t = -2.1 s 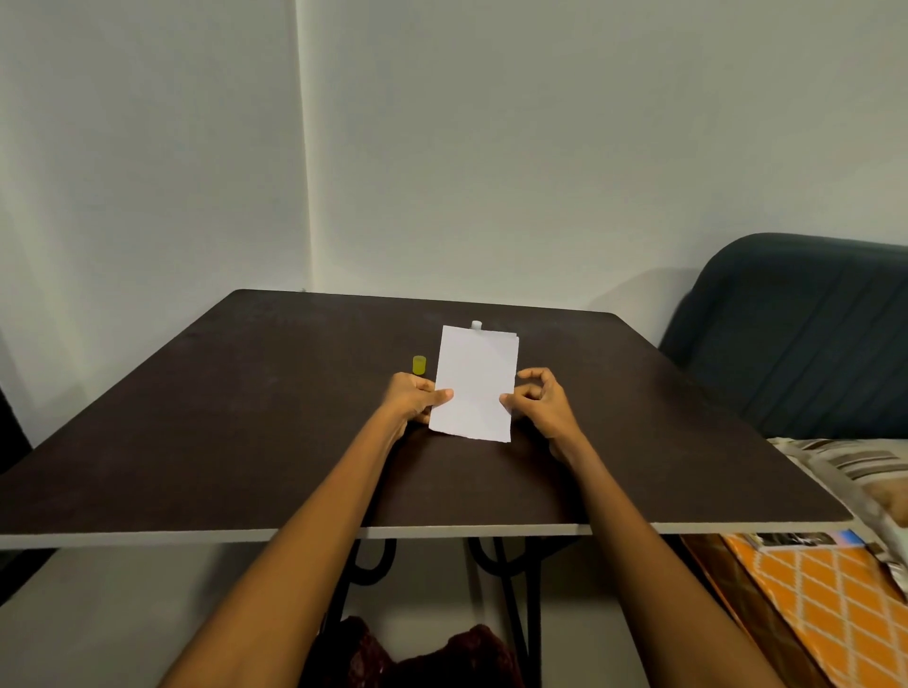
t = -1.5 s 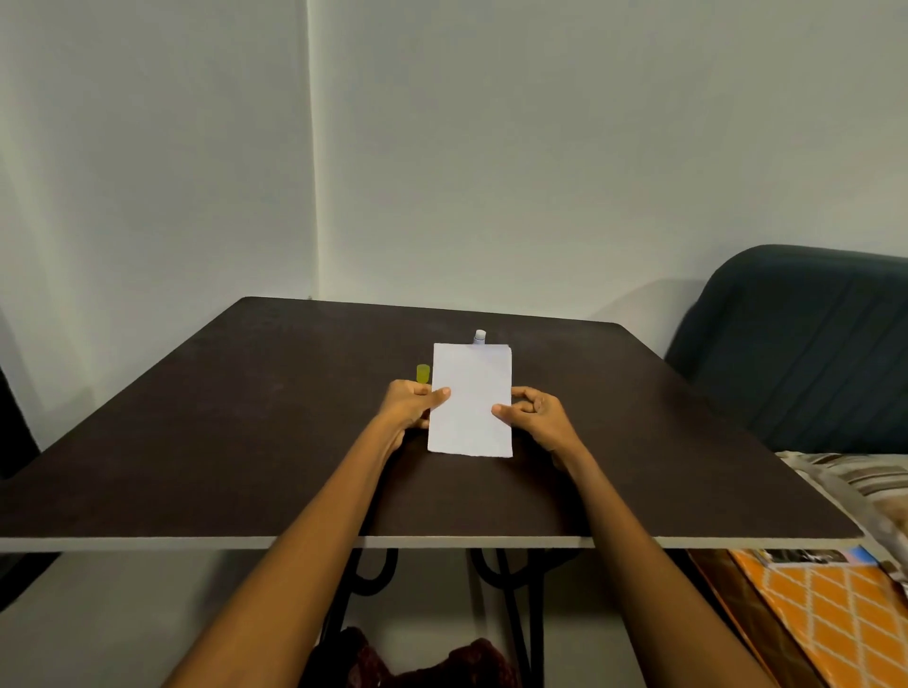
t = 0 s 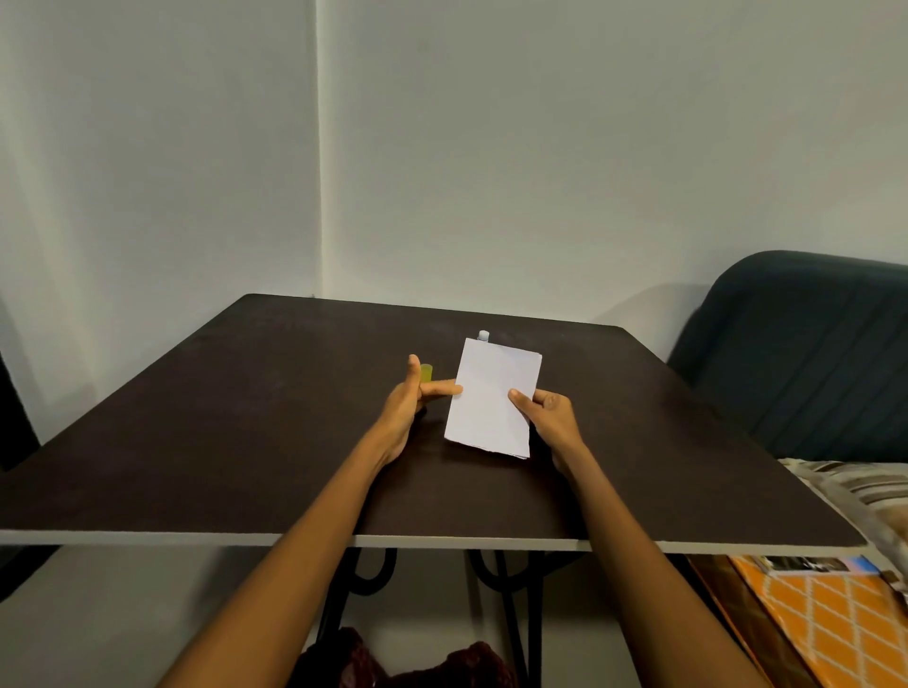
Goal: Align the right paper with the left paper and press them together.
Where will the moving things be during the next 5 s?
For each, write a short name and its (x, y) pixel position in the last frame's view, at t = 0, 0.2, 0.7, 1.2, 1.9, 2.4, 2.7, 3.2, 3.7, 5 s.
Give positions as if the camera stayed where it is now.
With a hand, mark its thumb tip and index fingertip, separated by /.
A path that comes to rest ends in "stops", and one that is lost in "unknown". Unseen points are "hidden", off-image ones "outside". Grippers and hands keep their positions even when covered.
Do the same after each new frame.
white paper sheets stuck together: (494, 397) (494, 398) (483, 423) (485, 433) (481, 440) (491, 441) (475, 446) (468, 430) (469, 421) (468, 414)
left hand: (416, 357)/(464, 393) (420, 358)/(465, 390) (421, 360)/(433, 366) (444, 392)/(445, 385) (448, 392)/(449, 388) (439, 365)/(426, 353) (448, 388)/(447, 388) (431, 378)/(431, 380) (452, 353)/(444, 337) (444, 362)/(449, 369)
right hand: (509, 391)/(507, 395) (507, 395)/(505, 399) (493, 410)/(493, 416) (485, 377)/(483, 359) (493, 393)/(493, 392) (502, 391)/(501, 403) (451, 396)/(457, 401) (512, 416)/(512, 420) (510, 389)/(516, 406) (479, 404)/(481, 405)

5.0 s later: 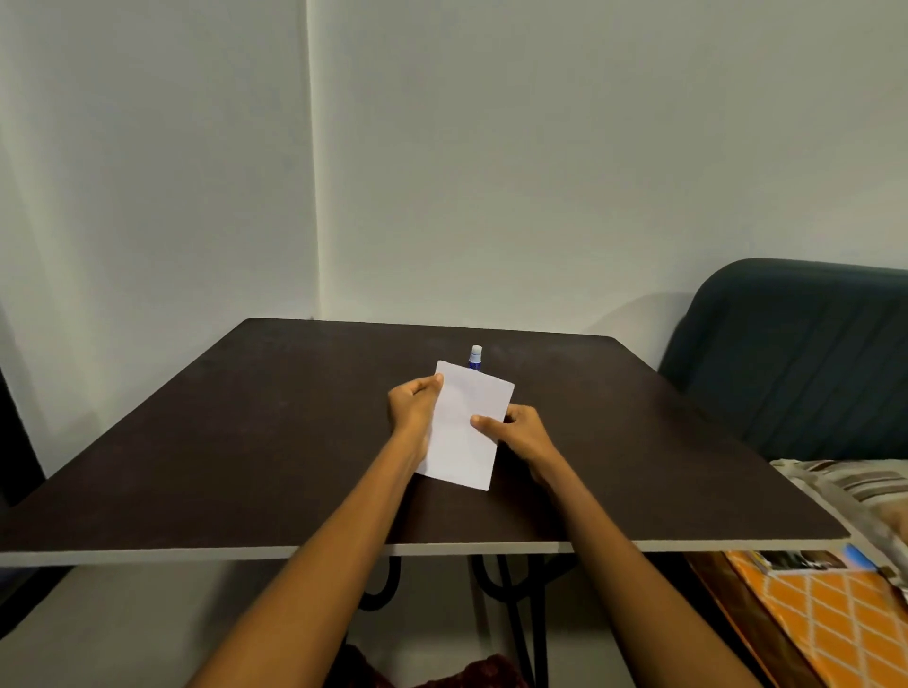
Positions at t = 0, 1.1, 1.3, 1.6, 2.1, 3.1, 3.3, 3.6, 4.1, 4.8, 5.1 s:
white paper sheets stuck together: (464, 426) (460, 450) (466, 448) (461, 448) (463, 448) (465, 449) (466, 448) (468, 447) (469, 446) (478, 405) (531, 396)
left hand: (439, 377)/(443, 384) (455, 437)/(449, 410) (455, 437)/(448, 409) (451, 439)/(446, 410) (451, 449)/(448, 419) (451, 447)/(442, 418) (453, 447)/(443, 418) (457, 448)/(444, 418) (456, 445)/(440, 415) (448, 409)/(436, 396) (499, 399)/(485, 388)
right hand: (473, 415)/(476, 417) (458, 429)/(453, 415) (479, 425)/(491, 406) (470, 434)/(478, 412) (477, 433)/(486, 412) (497, 445)/(502, 431) (489, 435)/(510, 439) (486, 442)/(499, 447) (492, 427)/(505, 427) (508, 415)/(502, 421) (571, 404)/(562, 421)

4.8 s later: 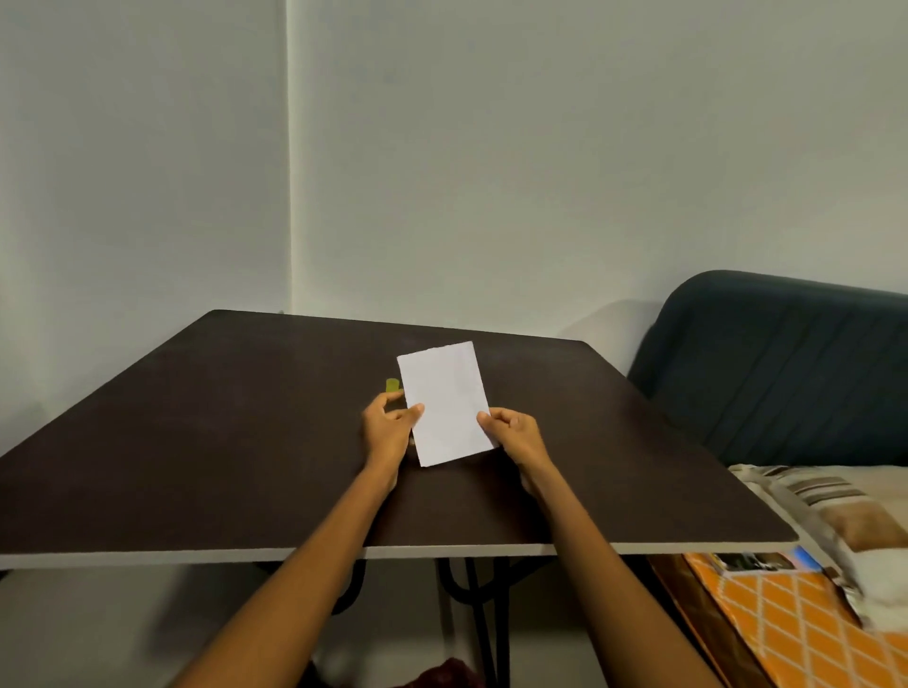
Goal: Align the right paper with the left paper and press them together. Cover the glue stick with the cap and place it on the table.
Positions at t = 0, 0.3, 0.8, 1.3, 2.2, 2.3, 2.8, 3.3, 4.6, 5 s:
white paper sheets stuck together: (447, 404) (501, 397) (534, 402) stops
blue glue stick: (446, 370) (446, 370) (446, 370) (446, 370) (388, 347) (379, 347) (389, 350) (400, 358) stops
left hand: (418, 408)/(406, 395) (469, 399)/(456, 388) (510, 418)/(505, 406) (508, 411)/(496, 387) (400, 352)/(400, 339) (393, 346)/(399, 337) (389, 345)/(410, 346) (403, 354)/(413, 351) stops
right hand: (478, 415)/(472, 421) (541, 405)/(532, 422) (564, 404)/(577, 405) (537, 393)/(547, 384) (395, 363)/(390, 349) (386, 369)/(381, 349) (393, 371)/(384, 377) (391, 382)/(405, 381) (389, 377)/(393, 372) (388, 379)/(400, 377)

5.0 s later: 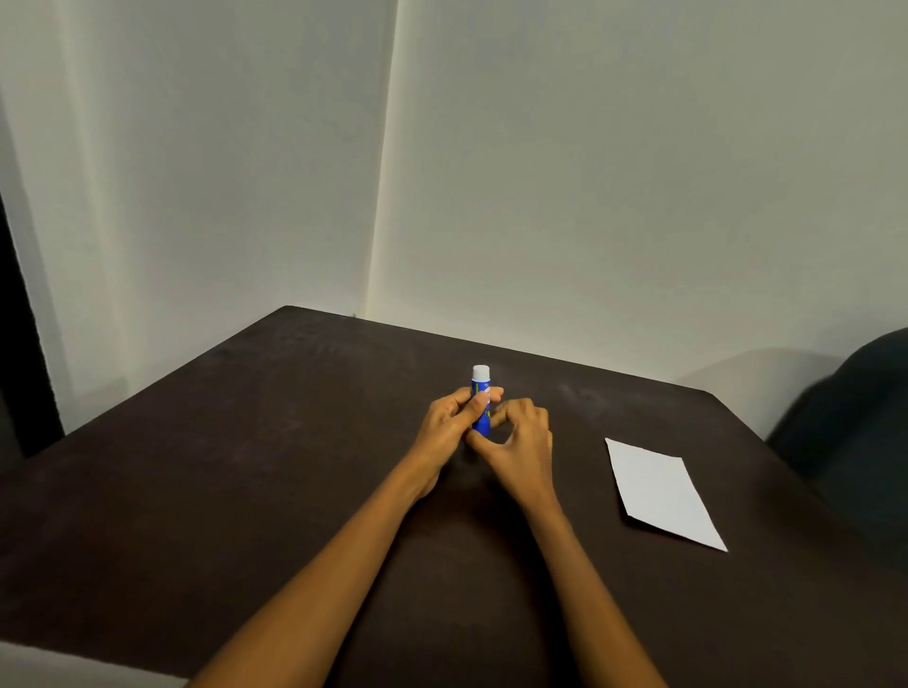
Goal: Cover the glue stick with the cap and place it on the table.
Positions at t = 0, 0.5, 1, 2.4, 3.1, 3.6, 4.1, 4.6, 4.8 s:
blue glue stick: (481, 400) (475, 395) (475, 395) (484, 402) (455, 387) (487, 414) (489, 417) (492, 421) (494, 423)
yellow cap: (473, 439) (473, 439) (473, 439) (473, 439) (476, 430) (541, 389) (502, 397) (505, 406) (511, 403)
left hand: (486, 395)/(501, 393) (482, 392)/(494, 385) (483, 393)/(495, 383) (493, 410)/(495, 383) (466, 388)/(459, 375) (493, 424)/(489, 398) (497, 426)/(494, 402) (500, 432)/(498, 407) (501, 435)/(497, 406)
right hand: (467, 426)/(483, 427) (467, 419)/(471, 404) (466, 426)/(464, 402) (476, 429)/(474, 407) (462, 430)/(472, 412) (541, 391)/(552, 374) (508, 401)/(504, 388) (507, 405)/(508, 385) (505, 404)/(510, 398)

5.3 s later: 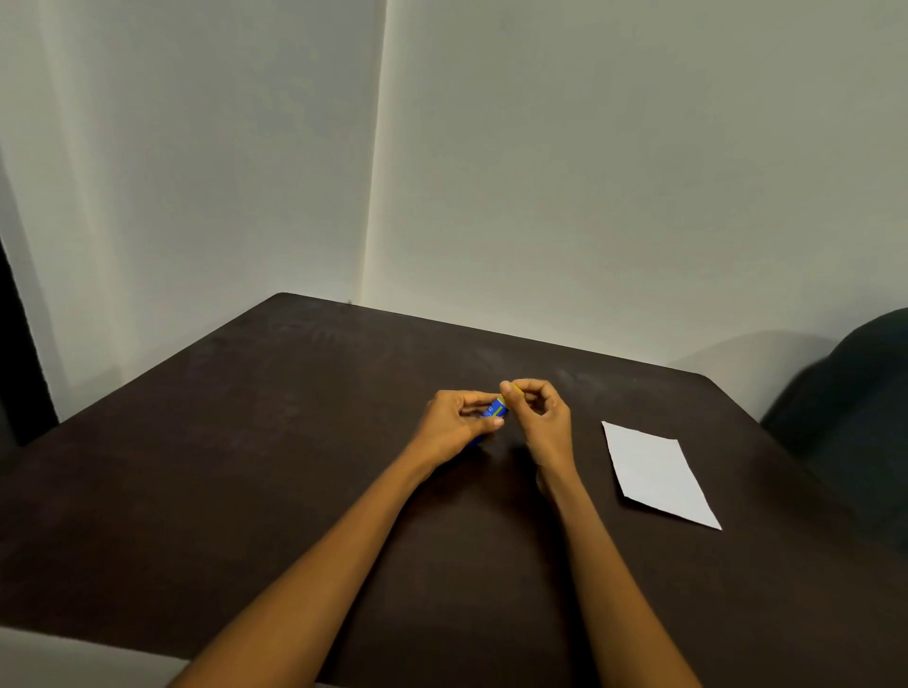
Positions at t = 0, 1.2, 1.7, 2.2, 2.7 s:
yellow cap: (511, 392) (497, 381) (494, 380) (493, 382) (505, 382)
left hand: (501, 423)/(498, 396) (495, 405)/(503, 397) (494, 400)/(500, 390) (478, 381)/(503, 379) (467, 368)/(497, 380)
right hand: (504, 385)/(507, 383) (458, 433)/(496, 364) (455, 434)/(497, 359) (487, 404)/(494, 380) (491, 406)/(502, 375)

